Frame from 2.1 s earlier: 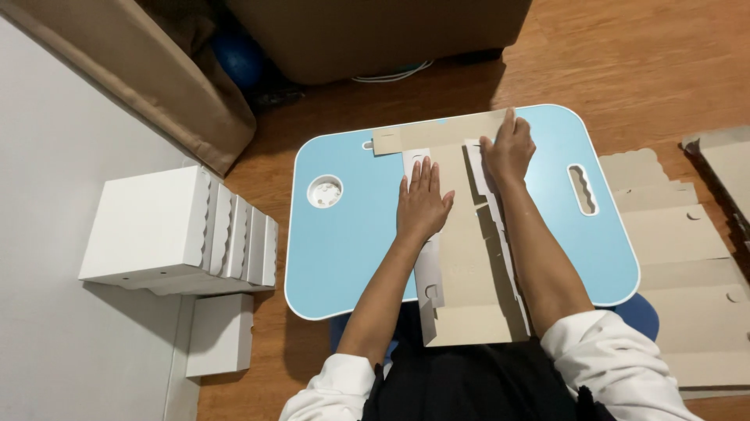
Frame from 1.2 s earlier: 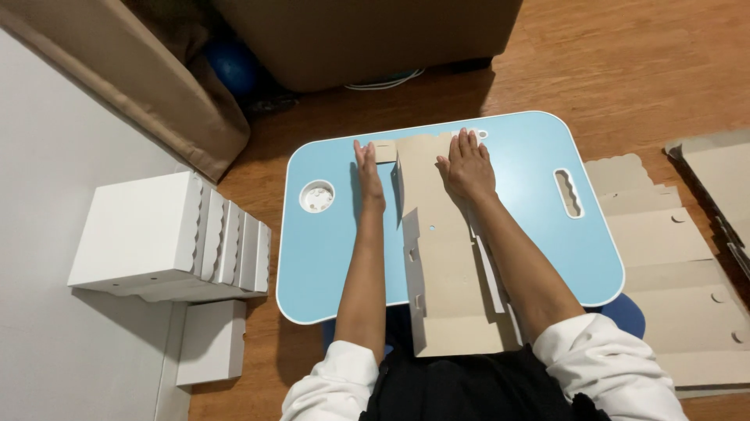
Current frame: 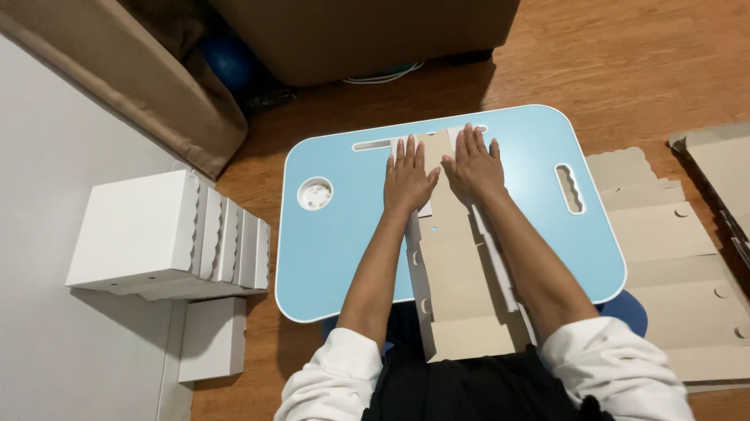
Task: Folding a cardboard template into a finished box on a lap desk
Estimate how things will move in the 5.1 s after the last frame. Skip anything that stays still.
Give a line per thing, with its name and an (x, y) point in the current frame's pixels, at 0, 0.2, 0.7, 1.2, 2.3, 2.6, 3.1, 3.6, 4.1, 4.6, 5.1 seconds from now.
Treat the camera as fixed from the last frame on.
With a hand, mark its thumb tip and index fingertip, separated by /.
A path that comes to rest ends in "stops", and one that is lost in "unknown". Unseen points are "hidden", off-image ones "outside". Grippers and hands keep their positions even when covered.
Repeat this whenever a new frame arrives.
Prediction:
cardboard box template: (455, 234) (453, 234) (455, 231) (455, 233) (448, 229) (448, 211) (438, 204) (442, 204) (441, 206) (442, 205) (444, 217)
left hand: (438, 167)/(419, 144) (438, 168)/(411, 144) (438, 165)/(412, 143) (350, 196)/(337, 173) (446, 251)/(428, 220) (443, 227)/(428, 196) (463, 302)/(447, 257) (464, 316)/(449, 260) (462, 317)/(447, 259) (461, 315)/(447, 258) (439, 315)/(429, 274)
right hand: (444, 154)/(461, 135) (443, 157)/(460, 137) (448, 157)/(462, 140) (523, 178)/(518, 164) (487, 259)/(482, 246) (466, 313)/(476, 273) (455, 299)/(465, 260) (453, 296)/(463, 258) (459, 304)/(467, 267) (462, 317)/(469, 276) (465, 312)/(477, 275)

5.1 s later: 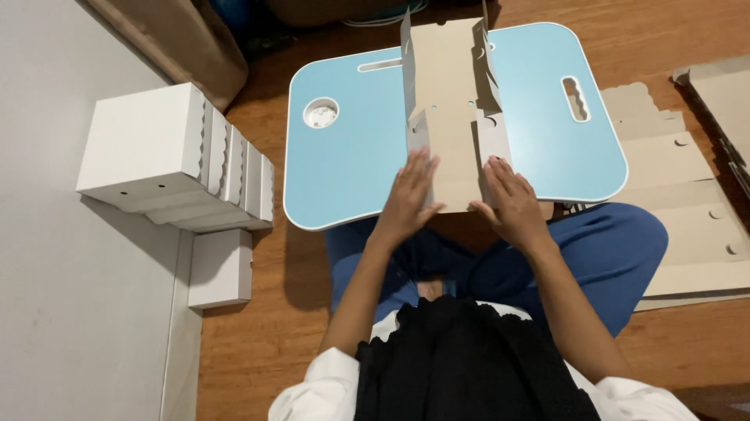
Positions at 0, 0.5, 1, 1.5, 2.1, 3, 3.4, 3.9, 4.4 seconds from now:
cardboard box template: (452, 113) (456, 116) (463, 128) (428, 150) (423, 142) (437, 137) (447, 130) (454, 125) (456, 124)
left hand: (445, 206)/(437, 158) (393, 194)/(367, 172) (448, 210)/(454, 207) (484, 174)/(496, 157) (505, 155)/(510, 149) (423, 168)/(410, 186) (415, 160)/(403, 178) (402, 179)/(404, 171) (417, 195)/(405, 158)
right hand: (471, 205)/(483, 167) (556, 181)/(580, 156) (510, 197)/(502, 194) (548, 180)/(553, 177) (516, 184)/(513, 176) (522, 162)/(533, 163) (427, 241)/(429, 209) (433, 203)/(423, 191) (427, 210)/(426, 210)

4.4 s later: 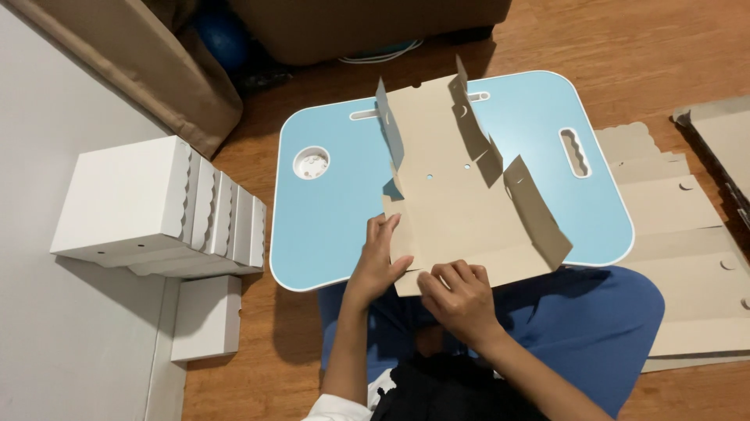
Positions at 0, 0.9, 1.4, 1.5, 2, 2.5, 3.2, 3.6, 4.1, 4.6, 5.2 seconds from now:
cardboard box template: (452, 181) (454, 178) (453, 176) (454, 175) (450, 164) (451, 160) (451, 159) (445, 159) (443, 161) (444, 158) (444, 154)
left hand: (411, 258)/(398, 217) (420, 269)/(424, 230) (436, 270)/(419, 227) (434, 267)/(416, 227) (434, 249)/(420, 205) (524, 235)/(516, 219) (528, 256)/(508, 235) (524, 248)/(512, 225) (514, 226)/(510, 210) (509, 224)/(502, 218) (487, 204)/(487, 211)
right hand: (422, 280)/(421, 279) (422, 235)/(429, 231) (491, 229)/(493, 214) (560, 205)/(563, 194) (528, 209)/(534, 197) (524, 214)/(530, 212) (524, 219)/(528, 221) (520, 222)/(525, 225) (524, 222)/(525, 227) (526, 205)/(532, 205) (504, 210)/(516, 187)

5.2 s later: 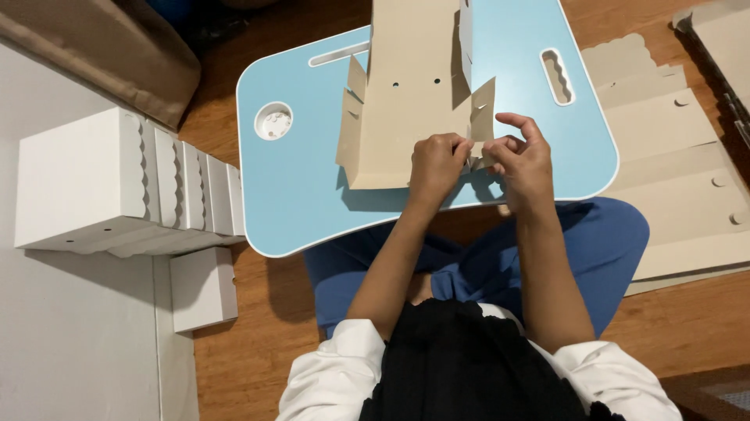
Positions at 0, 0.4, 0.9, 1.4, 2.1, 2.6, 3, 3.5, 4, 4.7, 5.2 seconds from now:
cardboard box template: (416, 90) (415, 87) (412, 83) (412, 77) (410, 77) (414, 77) (414, 75) (403, 78) (403, 77) (402, 70) (411, 72)
left hand: (468, 143)/(469, 150) (469, 143)/(467, 143) (463, 140)/(462, 140) (452, 142)/(453, 137) (449, 140)/(450, 132) (454, 139)/(452, 132) (454, 140)/(454, 132) (459, 139)/(455, 133) (460, 137)/(455, 134) (448, 136)/(444, 126) (446, 135)/(446, 123)
right hand: (485, 147)/(498, 120) (467, 144)/(486, 117) (461, 141)/(482, 113) (458, 141)/(480, 111) (458, 142)/(478, 111) (460, 140)/(480, 110) (461, 140)/(478, 112) (458, 140)/(472, 133) (456, 143)/(466, 134) (455, 139)/(471, 123) (454, 140)/(473, 116)

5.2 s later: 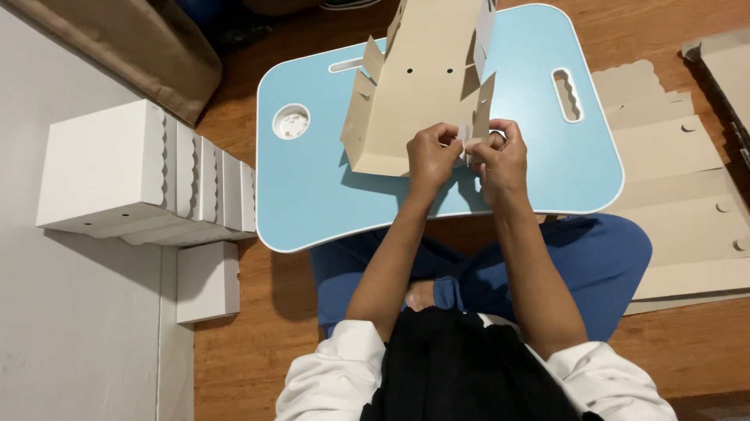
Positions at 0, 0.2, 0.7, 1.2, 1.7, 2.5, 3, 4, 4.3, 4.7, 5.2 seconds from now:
cardboard box template: (427, 81) (427, 80) (431, 81) (427, 81) (427, 81) (422, 81) (421, 85) (420, 101) (422, 99) (434, 92) (457, 76)
left hand: (456, 141)/(457, 131) (458, 143)/(459, 134) (462, 143)/(464, 135) (465, 142)/(464, 134) (472, 149)/(471, 131) (464, 148)/(465, 125) (470, 146)/(473, 128) (351, 162)/(351, 150) (390, 162)/(385, 168) (422, 160)/(405, 154) (449, 153)/(433, 141)
right hand: (465, 146)/(484, 125) (466, 147)/(485, 125) (465, 147)/(483, 126) (468, 140)/(478, 138) (475, 136)/(477, 143) (467, 136)/(473, 142) (480, 123)/(482, 130) (441, 143)/(441, 138) (399, 171)/(400, 157) (442, 165)/(438, 144) (475, 147)/(473, 141)

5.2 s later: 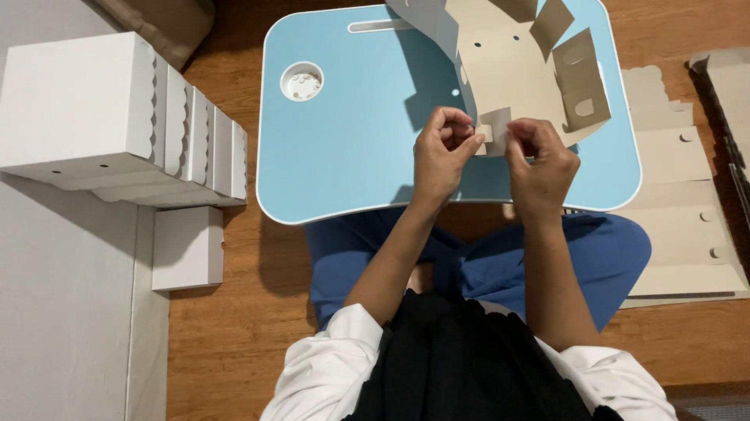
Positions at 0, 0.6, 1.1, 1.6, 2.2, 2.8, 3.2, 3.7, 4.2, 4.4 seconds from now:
cardboard box template: (506, 53) (504, 53) (503, 49) (493, 58) (489, 63) (488, 67) (477, 62) (482, 66) (470, 78) (468, 75)
left hand: (483, 136)/(467, 122) (485, 136)/(476, 123) (478, 135)/(472, 122) (460, 138)/(458, 121) (432, 135)/(434, 124) (420, 103)/(416, 96) (528, 16)/(511, 30) (532, 55)/(535, 50) (539, 78)/(534, 74) (536, 76)/(529, 73)
right hand: (512, 133)/(512, 127) (514, 134)/(512, 125) (498, 130)/(496, 123) (471, 141)/(465, 121) (435, 156)/(429, 123) (597, 68)/(600, 54) (548, 74)/(559, 60) (555, 75)/(552, 74) (549, 87)/(560, 68) (540, 88)/(552, 65)

